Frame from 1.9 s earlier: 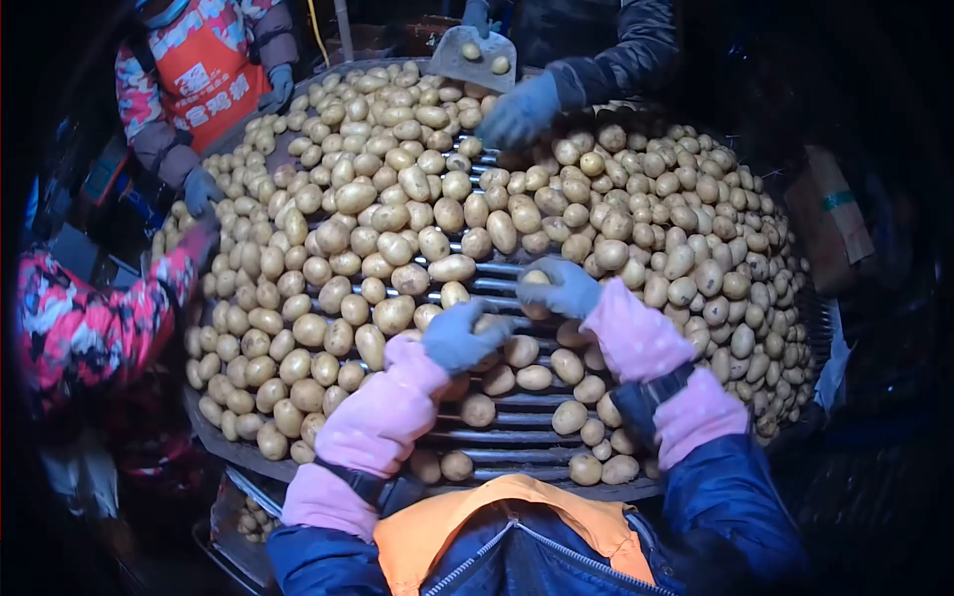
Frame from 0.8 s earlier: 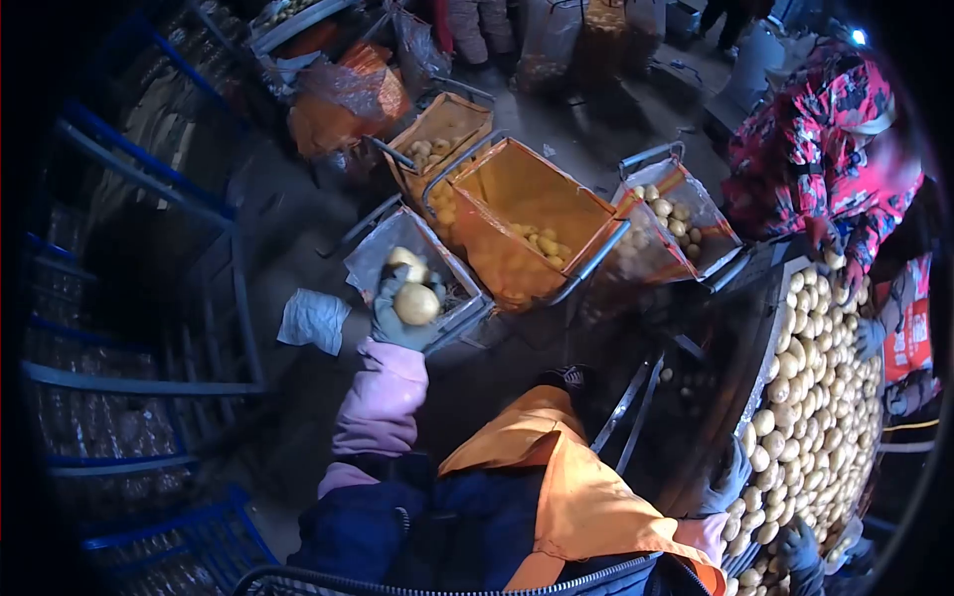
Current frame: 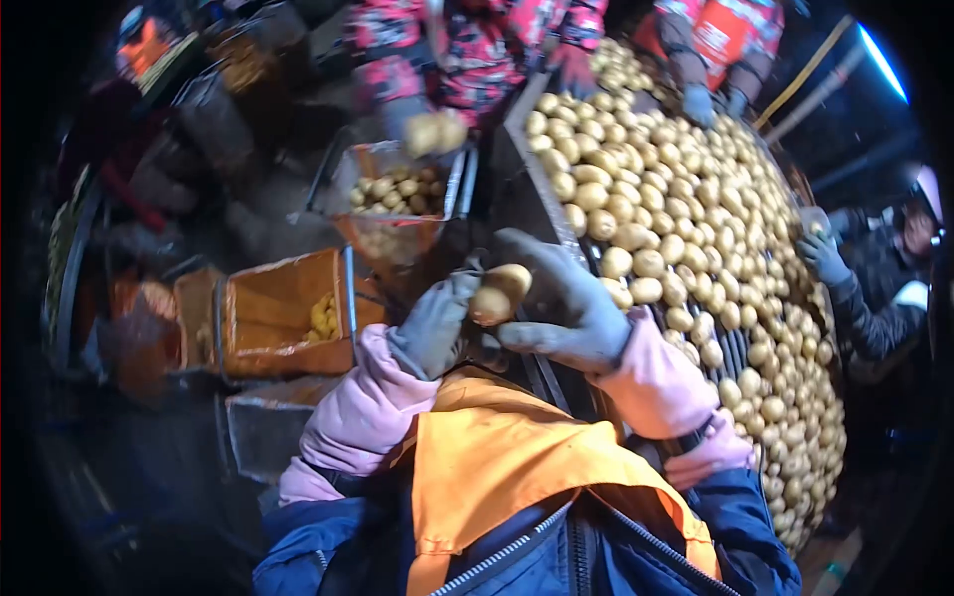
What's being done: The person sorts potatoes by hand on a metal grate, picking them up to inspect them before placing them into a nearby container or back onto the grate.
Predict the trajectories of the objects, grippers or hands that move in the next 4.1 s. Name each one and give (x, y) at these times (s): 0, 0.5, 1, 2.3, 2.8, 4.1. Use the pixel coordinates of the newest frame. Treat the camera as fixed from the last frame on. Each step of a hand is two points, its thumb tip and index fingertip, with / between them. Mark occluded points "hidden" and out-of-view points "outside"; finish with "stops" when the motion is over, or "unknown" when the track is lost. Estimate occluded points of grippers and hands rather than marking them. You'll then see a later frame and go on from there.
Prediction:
oblong brownish potato: (499, 294) (602, 251) (441, 246) hidden hidden hidden
left hand: (459, 267)/(496, 274) (588, 257)/(588, 222) (435, 221)/(451, 221) (635, 335)/(658, 311) (619, 234)/(628, 223) (668, 283)/(694, 258)
right hand: (510, 336)/(512, 244) (630, 230)/(588, 238) (599, 248)/(587, 244) (660, 398)/(705, 356) (662, 275)/(673, 247) (693, 234)/(700, 229)

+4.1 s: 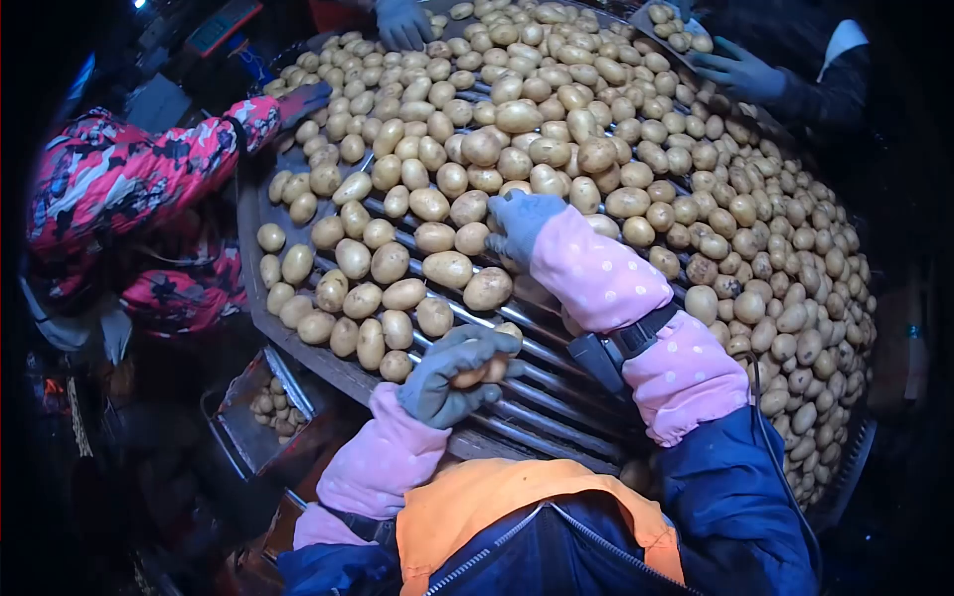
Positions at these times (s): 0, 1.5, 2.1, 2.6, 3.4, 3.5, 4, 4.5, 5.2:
oblong tan potato: (481, 367) (261, 467) hidden hidden hidden hidden hidden hidden hidden
large oval pale potato: hidden hidden hidden hidden hidden hidden (554, 265) (442, 406) (308, 554)
oblong pale potato: hidden hidden hidden hidden hidden (655, 307) (691, 328) hidden hidden
left hand: (485, 384)/(488, 336) (237, 463)/(242, 447) (275, 424)/(303, 440) (667, 407)/(706, 373) (489, 325)/(509, 294) (515, 346)/(530, 308) (566, 284)/(564, 258) (430, 358)/(463, 374) (283, 544)/(287, 530)
right hand: (493, 235)/(501, 210) (344, 428)/(355, 417) (421, 397)/(421, 354) (786, 368)/(818, 355) (650, 328)/(665, 295) (650, 317)/(659, 285) (700, 304)/(688, 284) (553, 399)/(551, 359) (424, 451)/(409, 394)

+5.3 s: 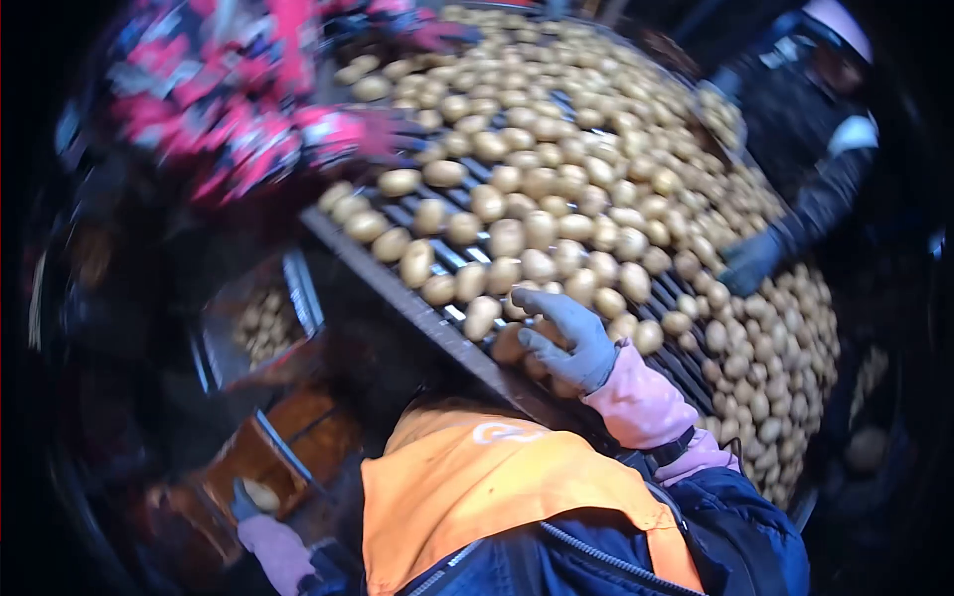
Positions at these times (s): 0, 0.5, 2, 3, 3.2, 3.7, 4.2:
round yellow potato: hidden hidden hidden hidden hidden (674, 225) (256, 368)
blemished tan potato: hidden hidden hidden hidden hidden (719, 278) (313, 322)
left hand: (230, 475)/(228, 471) (546, 385)/(583, 356) (682, 263)/(696, 250) (681, 249)/(693, 242) (676, 254)/(689, 247) (678, 230)/(680, 230) (229, 343)/(244, 326)
right hand: (529, 340)/(528, 294) (586, 385)/(612, 342) (710, 271)/(717, 272) (705, 283)/(709, 277) (700, 288)/(702, 285) (731, 280)/(708, 272) (299, 323)/(315, 324)

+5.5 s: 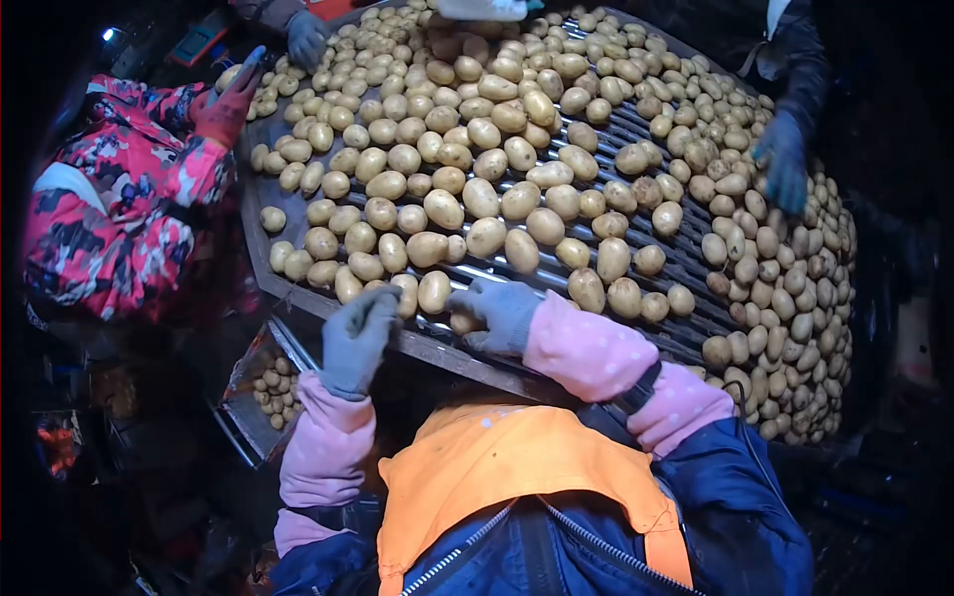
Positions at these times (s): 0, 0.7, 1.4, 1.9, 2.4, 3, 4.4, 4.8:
small yellow potato: (379, 294) (419, 349) hidden hidden hidden hidden hidden hidden
left hand: (391, 301)/(395, 290) (405, 311)/(439, 303) (250, 367)/(259, 358) (413, 199)/(419, 175) (422, 205)/(422, 191) (230, 325)/(247, 318) (386, 212)/(377, 176) (494, 102)/(484, 80)
right hand: (464, 340)/(444, 306) (441, 293)/(433, 259) (634, 281)/(650, 248) (578, 261)/(592, 220) (553, 294)/(583, 229) (509, 277)/(511, 228) (521, 93)/(551, 71) (513, 99)/(521, 81)

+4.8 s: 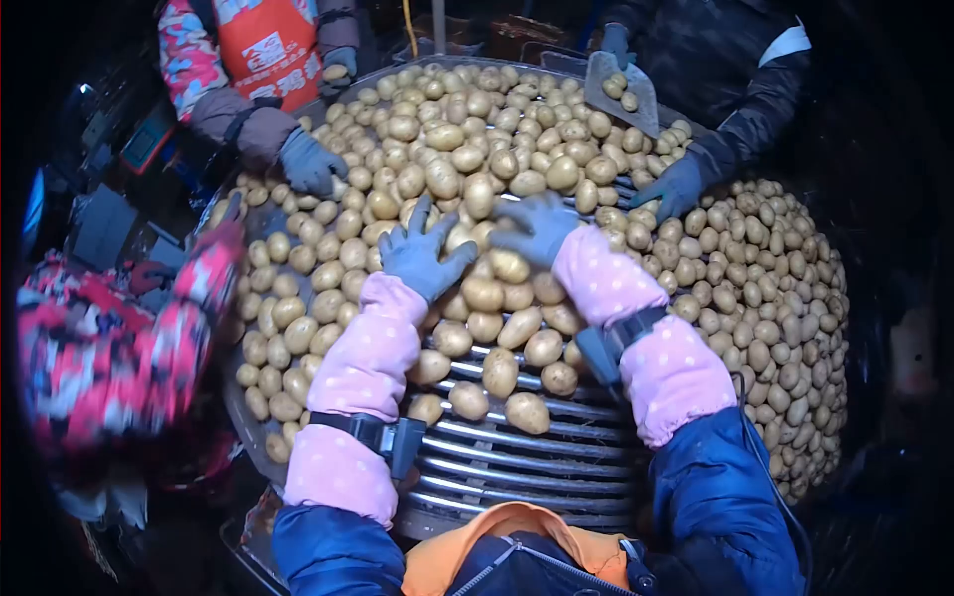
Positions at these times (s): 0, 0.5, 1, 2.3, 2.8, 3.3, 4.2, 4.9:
round brownish potato: hidden (488, 514) (488, 514) (487, 546) (407, 588) outside hidden hidden
left hand: (470, 258)/(453, 224) (486, 463)/(492, 413) (406, 421)/(412, 402) (479, 503)/(474, 483) (377, 510)/(419, 487) (373, 585)/(395, 560) outside outside/(413, 593)
right hand: (490, 246)/(496, 211) (588, 404)/(580, 362) (435, 483)/(415, 416) (494, 293)/(469, 281) (452, 481)/(431, 414) (399, 456)/(395, 395) (347, 458)/(328, 436) outside

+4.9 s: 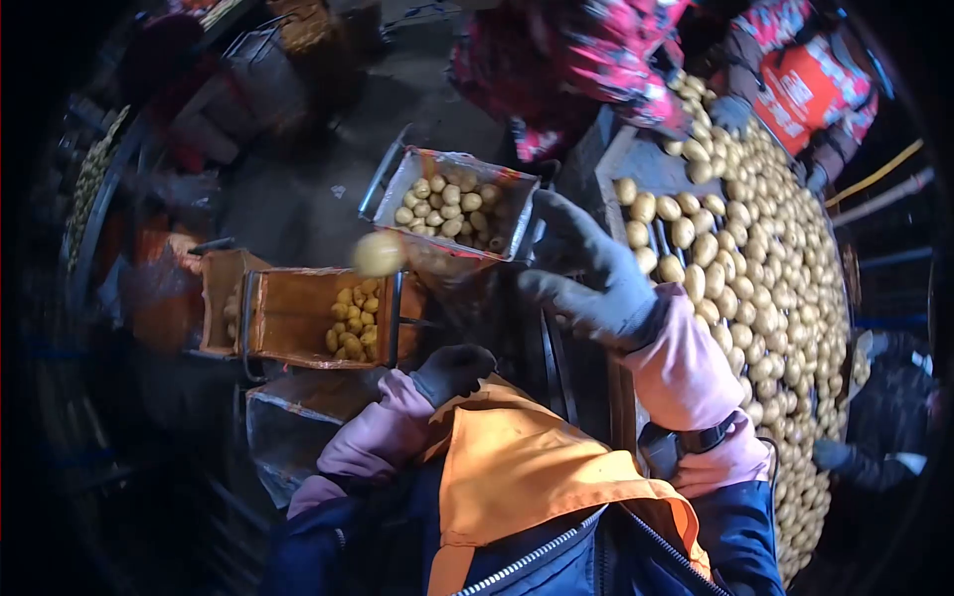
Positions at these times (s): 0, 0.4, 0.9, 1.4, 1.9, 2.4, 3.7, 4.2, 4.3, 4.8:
left hand: (490, 364)/(492, 363) (641, 391)/(653, 375) (649, 567)/(657, 568) (695, 445)/(707, 441) (725, 470)/(737, 470) (746, 468)/(746, 464) (265, 419)/(257, 415) (658, 499)/(695, 497) (658, 490)/(694, 497) (692, 362)/(721, 342)
right hand: (542, 284)/(549, 212) (752, 495)/(769, 499) (723, 575)/(732, 583) (716, 489)/(743, 478) (725, 509)/(738, 498) (723, 512)/(736, 505) (694, 433)/(700, 409) (666, 573)/(705, 562) (650, 569)/(696, 553) (694, 477)/(720, 463)

